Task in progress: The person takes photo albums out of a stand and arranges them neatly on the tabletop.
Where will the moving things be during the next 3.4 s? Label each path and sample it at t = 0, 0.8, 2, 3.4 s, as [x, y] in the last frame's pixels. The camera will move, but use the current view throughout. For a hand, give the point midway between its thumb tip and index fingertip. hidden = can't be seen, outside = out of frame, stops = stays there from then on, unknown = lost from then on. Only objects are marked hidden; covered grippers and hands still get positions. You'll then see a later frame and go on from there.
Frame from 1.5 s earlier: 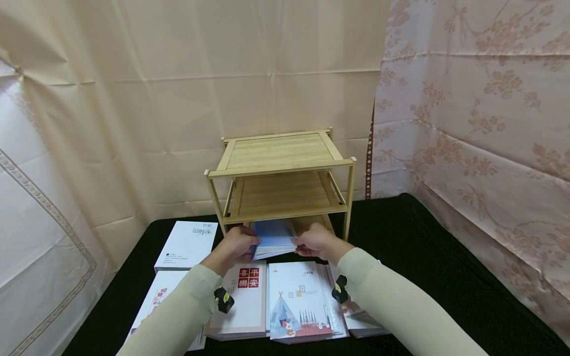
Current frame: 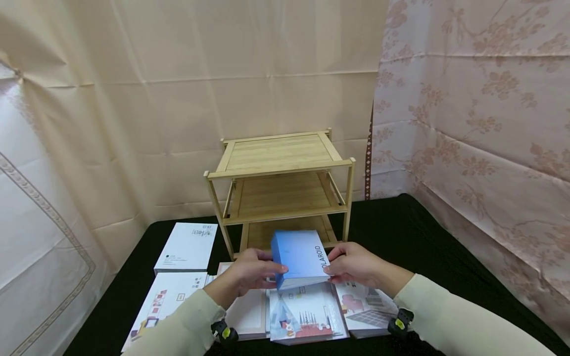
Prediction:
blue and white photo album: [300, 258] [334, 269] [385, 255] [377, 231]
left hand: [283, 263] [312, 272] [358, 253] [366, 232]
right hand: [326, 264] [364, 280] [416, 267] [401, 239]

